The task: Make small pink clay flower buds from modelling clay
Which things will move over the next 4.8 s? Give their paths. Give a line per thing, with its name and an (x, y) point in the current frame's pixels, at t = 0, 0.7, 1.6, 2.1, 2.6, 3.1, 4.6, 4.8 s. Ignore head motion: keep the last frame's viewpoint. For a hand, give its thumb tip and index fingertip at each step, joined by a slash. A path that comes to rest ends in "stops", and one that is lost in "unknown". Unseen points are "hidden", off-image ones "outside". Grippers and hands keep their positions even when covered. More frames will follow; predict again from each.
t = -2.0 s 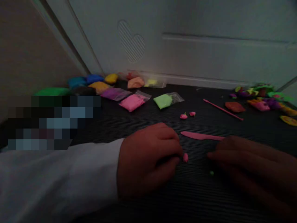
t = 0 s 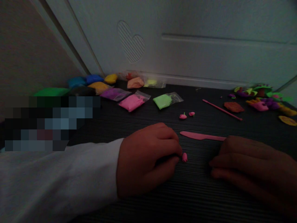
left hand: (175, 159)/(185, 161) (174, 159)/(185, 161) (175, 158)/(184, 161) (176, 158)/(184, 161) (174, 158)/(177, 162) (175, 160)/(179, 160) (175, 160)/(183, 157) (175, 160)/(183, 157)
right hand: (219, 176)/(211, 171) (220, 170)/(212, 166) (223, 177)/(223, 173) (221, 180)/(221, 173) (220, 174)/(211, 172) (218, 172)/(210, 169) (218, 175)/(217, 170) (222, 174)/(220, 176)

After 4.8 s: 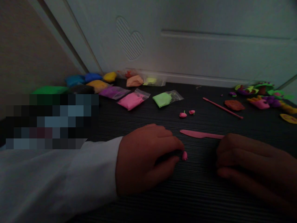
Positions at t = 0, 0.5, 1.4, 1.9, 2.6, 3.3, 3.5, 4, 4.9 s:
right hand: (222, 173)/(220, 174) (220, 174)/(219, 172) (223, 172)/(215, 170) (220, 172)/(214, 169) (221, 172)/(215, 168) (221, 172)/(214, 170) (221, 175)/(220, 170) (222, 173)/(219, 172) (221, 174)/(220, 169)

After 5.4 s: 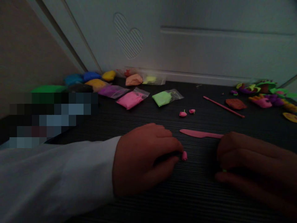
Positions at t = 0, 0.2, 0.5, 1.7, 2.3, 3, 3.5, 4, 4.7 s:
tiny light green clay piece: (224, 171) hidden hidden hidden hidden hidden (216, 167) (213, 169) hidden
right hand: (223, 180)/(224, 174) (223, 176)/(220, 169) (226, 177)/(221, 177) (226, 172)/(217, 168) (228, 175)/(238, 186) (229, 171)/(216, 169) (223, 176)/(212, 170) (224, 179)/(210, 163) (228, 182)/(211, 175)

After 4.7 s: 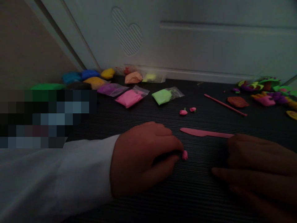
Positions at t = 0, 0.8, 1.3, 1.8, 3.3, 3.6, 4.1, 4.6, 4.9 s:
right hand: (230, 182)/(212, 175) (236, 180)/(215, 168) (233, 180)/(211, 166) unknown

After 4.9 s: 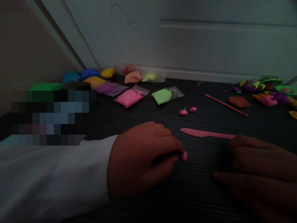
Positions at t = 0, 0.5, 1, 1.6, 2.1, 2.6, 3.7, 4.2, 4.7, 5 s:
right hand: (233, 185)/(214, 181) (231, 182)/(212, 176) (235, 182)/(215, 176) (233, 182)/(214, 178) (236, 183)/(214, 178) (234, 184)/(212, 174) (232, 182)/(211, 174) (233, 179)/(212, 164) (234, 182)/(215, 176) (235, 181)/(215, 178)

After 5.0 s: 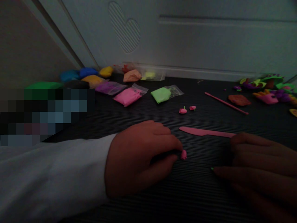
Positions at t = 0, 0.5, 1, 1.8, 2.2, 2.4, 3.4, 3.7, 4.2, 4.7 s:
tiny light green clay piece: (212, 168) (212, 169) (210, 168) (214, 169) (215, 171) (218, 170) (206, 153) (207, 154) (206, 160) (206, 160)
right hand: (234, 180)/(214, 177) (236, 180)/(216, 176) (230, 179)/(212, 173) (234, 179)/(220, 181) (233, 178)/(220, 180) (238, 180)/(222, 182) (220, 166)/(207, 161) (223, 168)/(207, 161) (223, 176)/(207, 168) (226, 177)/(208, 170)

